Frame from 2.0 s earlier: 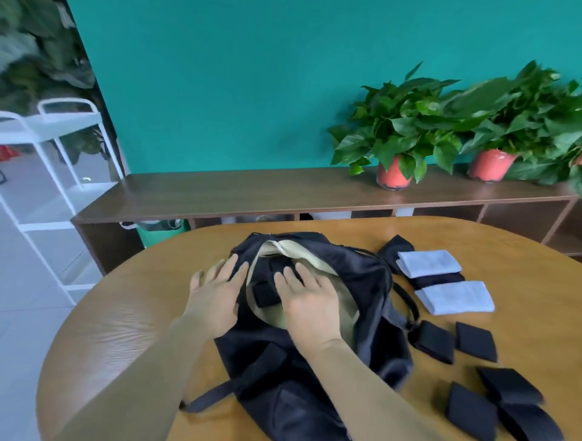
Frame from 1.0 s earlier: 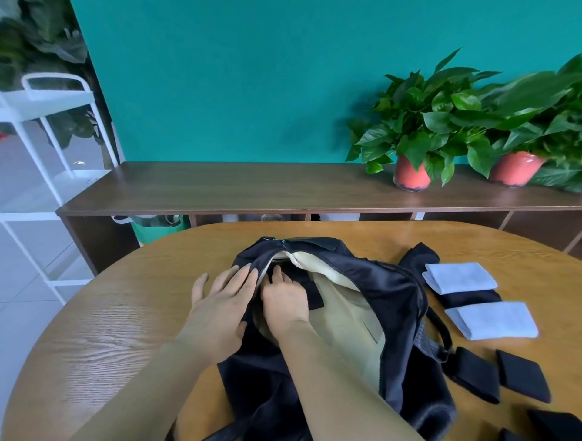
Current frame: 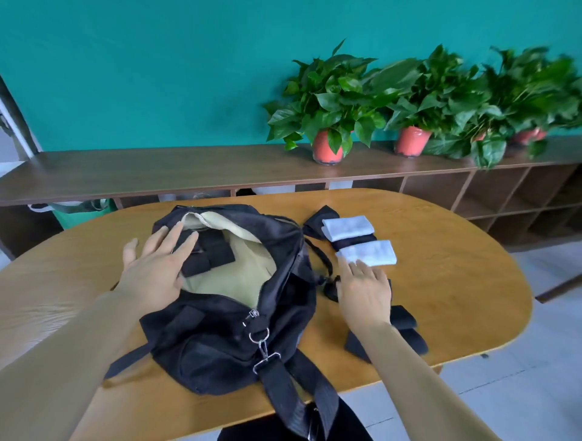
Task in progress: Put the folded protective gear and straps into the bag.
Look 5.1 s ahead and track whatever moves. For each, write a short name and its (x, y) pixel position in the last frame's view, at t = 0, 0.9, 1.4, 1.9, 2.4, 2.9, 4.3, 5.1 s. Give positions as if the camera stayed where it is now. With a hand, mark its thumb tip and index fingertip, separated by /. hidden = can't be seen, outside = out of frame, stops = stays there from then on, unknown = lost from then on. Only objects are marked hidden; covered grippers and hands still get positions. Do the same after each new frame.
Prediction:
folded black strap: (332, 289) (331, 287) (334, 252) (282, 212) (205, 241) (213, 243) hidden hidden
left hand: (176, 269)/(193, 227) (159, 276)/(180, 229) (157, 275)/(177, 227) (159, 271)/(177, 224) (155, 262)/(173, 220) (151, 264)/(168, 222) (159, 259)/(188, 219) (239, 263)/(272, 226)
right hand: (344, 290)/(345, 260) (352, 296)/(342, 286) (359, 269)/(348, 278) (313, 251)/(300, 236) (210, 270)/(207, 230) (198, 265)/(205, 228) (220, 264)/(218, 227) (377, 299)/(372, 281)

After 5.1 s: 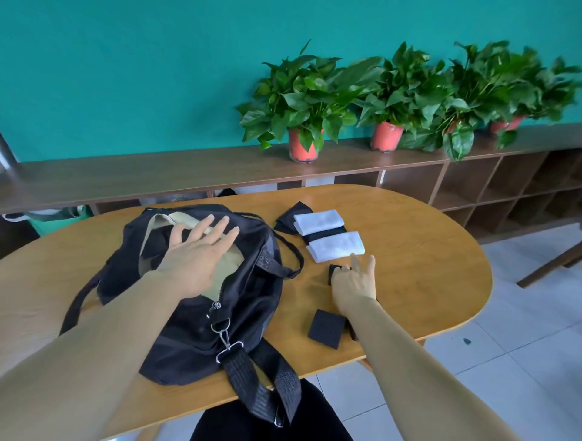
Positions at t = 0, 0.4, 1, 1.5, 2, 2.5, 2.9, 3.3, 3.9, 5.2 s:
folded black strap: (335, 274) (329, 268) (244, 254) (170, 242) (173, 245) (166, 238) hidden hidden hidden hidden
folded black strap: (326, 328) (326, 328) (326, 328) (326, 328) (326, 328) (326, 328) (326, 328) hidden hidden (188, 246)
left hand: (204, 259)/(234, 222) (193, 261)/(222, 223) (110, 275)/(138, 227) (119, 274)/(128, 235) (126, 271)/(130, 231) (126, 269)/(134, 231) (157, 268)/(167, 230) (198, 274)/(213, 237) (164, 279)/(176, 241) (130, 265)/(134, 226)
right hand: (342, 287)/(339, 271) (338, 286)/(334, 280) (283, 252)/(273, 225) (190, 279)/(179, 250) (167, 271)/(161, 249) (173, 263)/(158, 233) (239, 282)/(226, 252) (315, 350)/(320, 327) (315, 310)/(302, 289) (191, 257)/(179, 235)

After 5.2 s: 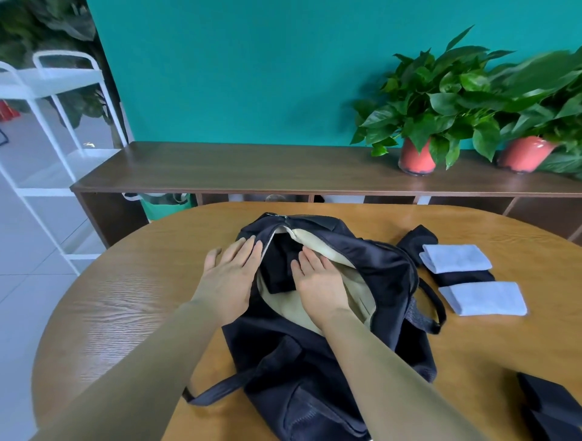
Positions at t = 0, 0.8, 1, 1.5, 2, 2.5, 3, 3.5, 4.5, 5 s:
folded black strap: (555, 427) (555, 427) (555, 427) (555, 427) (555, 427) hidden hidden hidden (466, 330) (314, 263)
folded black strap: (549, 396) (549, 396) (549, 396) (549, 396) (549, 396) (513, 373) (482, 353) (470, 342) stops
left hand: (248, 277)/(258, 235) (246, 281)/(261, 237) (245, 279)/(263, 234) (240, 283)/(260, 239) (247, 281)/(271, 236) (357, 303)/(395, 258) (341, 299)/(377, 256) (320, 301)/(346, 255) (300, 301)/(326, 255) (234, 281)/(257, 237)
right hand: (308, 279)/(296, 250) (314, 282)/(309, 268) (299, 283)/(291, 253) (293, 294)/(272, 264) (317, 281)/(297, 244) (527, 394)/(505, 350) (483, 395)/(467, 340) (474, 395)/(505, 355) (464, 379)/(477, 353) (310, 304)/(319, 276)

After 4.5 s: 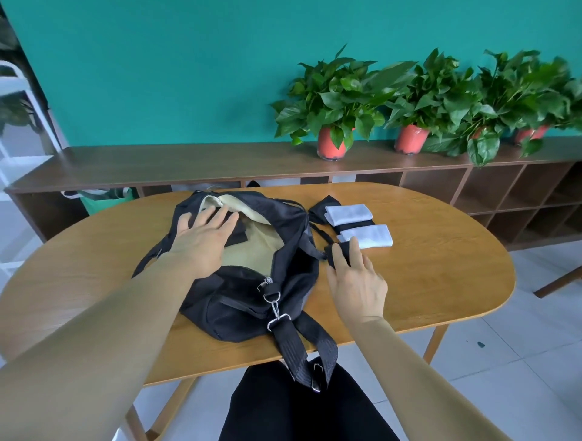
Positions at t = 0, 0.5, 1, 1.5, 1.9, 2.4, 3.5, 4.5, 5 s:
folded black strap: (341, 252) (235, 222) (216, 220) (213, 216) hidden hidden hidden hidden hidden
folded black strap: (350, 264) (350, 264) (350, 264) (350, 264) (350, 264) (338, 257) hidden (223, 215) (222, 218)
left hand: (218, 241)/(235, 207) (169, 239)/(185, 205) (174, 231)/(185, 203) (178, 232)/(189, 201) (195, 233)/(214, 200) (251, 232)/(274, 202) (198, 244)/(216, 209) (186, 229)/(194, 196) (184, 233)/(194, 198)
right hand: (332, 276)/(338, 259) (232, 250)/(237, 229) (201, 243)/(206, 229) (201, 224)/(207, 206) (235, 231)/(240, 220) (346, 274)/(345, 249) (314, 237)/(304, 229) (241, 229)/(235, 215) (236, 248)/(232, 225)

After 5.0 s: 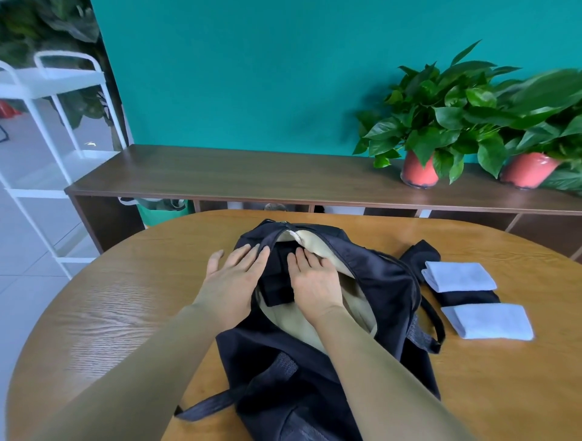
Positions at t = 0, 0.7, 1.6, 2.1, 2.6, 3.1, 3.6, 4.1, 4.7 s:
folded pale blue sleeve: (488, 322) (488, 322) (488, 322) (488, 322) (485, 338) (494, 392) (518, 403) (359, 304) (307, 312)
left hand: (246, 284)/(265, 239) (247, 287)/(268, 240) (353, 309)/(396, 262) (448, 327)/(491, 292) (449, 335)/(484, 306) (472, 381)/(474, 370) (483, 386)/(491, 390) (330, 291)/(337, 299) (272, 305)/(282, 299)
right hand: (305, 304)/(302, 271) (288, 278)/(289, 248) (459, 338)/(442, 313) (526, 346)/(508, 303) (531, 359)/(508, 347) (549, 389)/(531, 373) (546, 406)/(552, 396) (414, 297)/(395, 283) (353, 304)/(347, 282)

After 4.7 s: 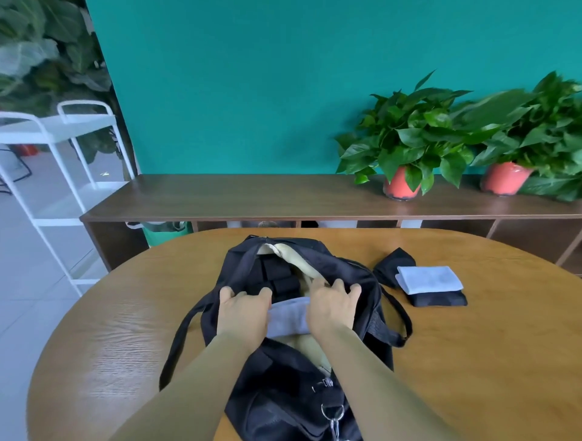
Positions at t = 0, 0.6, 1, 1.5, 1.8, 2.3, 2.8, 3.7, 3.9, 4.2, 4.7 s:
folded pale blue sleeve: (428, 279) (428, 279) (428, 279) (428, 279) (431, 280) (420, 282) (427, 279) (435, 295) (433, 301) (436, 295) (416, 279)
left hand: (253, 310)/(262, 304) (253, 322)/(265, 326) (261, 310)/(282, 303) (383, 279)/(408, 271) (414, 277)/(415, 270) (407, 275)/(395, 270) (413, 273)/(406, 262) (416, 288)/(400, 276) (418, 294)/(401, 282) (419, 286)/(400, 272) (396, 274)/(391, 268)
right hand: (325, 307)/(320, 287) (318, 319)/(314, 321) (333, 311)/(326, 303) (462, 330)/(452, 322) (481, 320)/(473, 310) (449, 284)/(455, 277) (455, 289)/(466, 272) (474, 294)/(472, 303) (469, 302)/(475, 315) (473, 302)/(474, 309) (457, 278)/(460, 288)

